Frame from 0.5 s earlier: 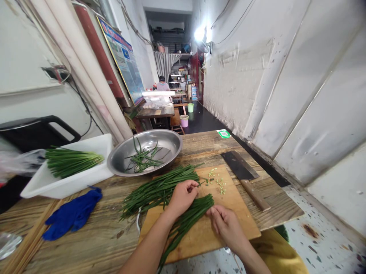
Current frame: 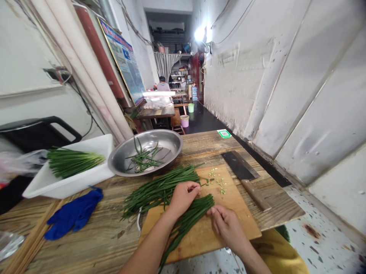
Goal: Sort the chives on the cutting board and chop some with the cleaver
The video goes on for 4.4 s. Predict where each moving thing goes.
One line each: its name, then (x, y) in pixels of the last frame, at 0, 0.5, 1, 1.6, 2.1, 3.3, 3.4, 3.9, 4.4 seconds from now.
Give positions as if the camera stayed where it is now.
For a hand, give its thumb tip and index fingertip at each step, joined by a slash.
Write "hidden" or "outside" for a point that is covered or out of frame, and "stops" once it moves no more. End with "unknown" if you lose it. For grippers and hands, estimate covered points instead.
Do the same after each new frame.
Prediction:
left hand: (199, 187)/(202, 190) (199, 187)/(202, 190) (199, 188)/(202, 190) (199, 188)/(203, 186) (196, 191)/(204, 190) (193, 183)/(196, 183) (195, 184)/(199, 183) (198, 185)/(200, 189) (199, 186)/(202, 188)

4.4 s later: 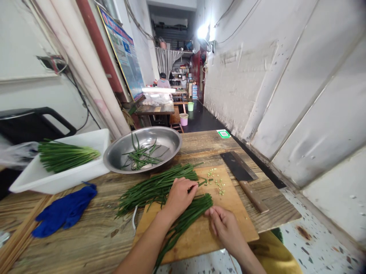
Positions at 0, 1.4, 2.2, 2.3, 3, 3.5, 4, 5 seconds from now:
left hand: (197, 186)/(200, 188) (195, 196)/(194, 199) (196, 201)/(198, 205) (196, 199)/(198, 201) (199, 183)/(198, 182) (200, 184)/(199, 184) (200, 184)/(198, 183) (200, 189)/(203, 188)
right hand: (210, 207)/(205, 218) (212, 208)/(207, 218) (211, 217)/(207, 226) (212, 216)/(208, 226) (212, 207)/(205, 216) stops

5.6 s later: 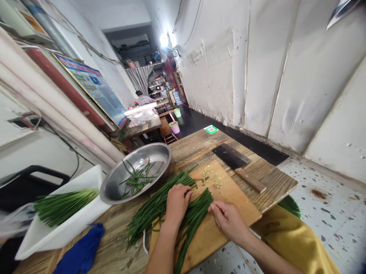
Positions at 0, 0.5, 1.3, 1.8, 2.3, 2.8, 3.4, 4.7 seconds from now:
left hand: (191, 191)/(192, 190) (191, 190)/(193, 191) (194, 187)/(197, 185) (194, 186)/(196, 187) (194, 187)/(197, 187) (195, 188)/(197, 187) (199, 193)/(203, 194) (188, 191)/(188, 187)

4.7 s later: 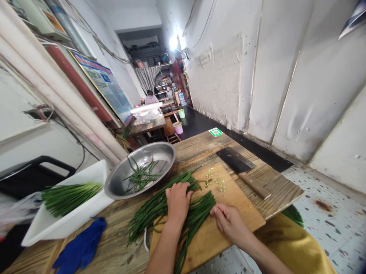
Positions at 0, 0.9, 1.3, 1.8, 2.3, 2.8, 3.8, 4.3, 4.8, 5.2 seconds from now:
left hand: (191, 192)/(191, 188) (195, 189)/(197, 188) (196, 188)/(200, 191) (198, 189)/(200, 188) (197, 189)/(200, 188) (197, 189)/(200, 187) (197, 190)/(201, 187) (198, 191)/(202, 188) (193, 189)/(197, 185) (195, 197)/(197, 194)

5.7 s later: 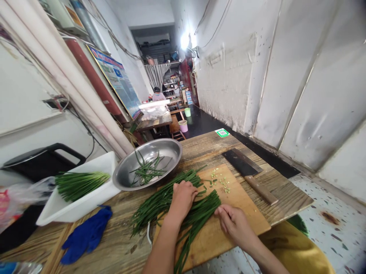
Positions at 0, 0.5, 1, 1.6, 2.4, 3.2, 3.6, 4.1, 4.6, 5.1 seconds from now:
left hand: (198, 192)/(198, 195) (195, 189)/(197, 191) (199, 189)/(201, 189) (199, 187)/(203, 192) (202, 190)/(205, 190) stops

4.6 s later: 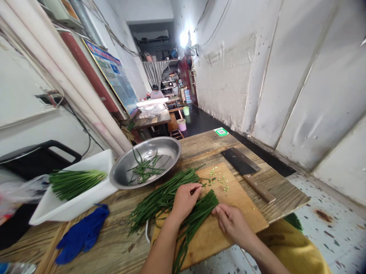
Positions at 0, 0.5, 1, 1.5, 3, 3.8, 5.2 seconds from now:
left hand: (200, 188)/(205, 188) (201, 189)/(205, 188) (205, 194)/(210, 195) (191, 189)/(197, 184) (202, 188)/(205, 187) (201, 187)/(204, 187) (203, 191)/(208, 191)

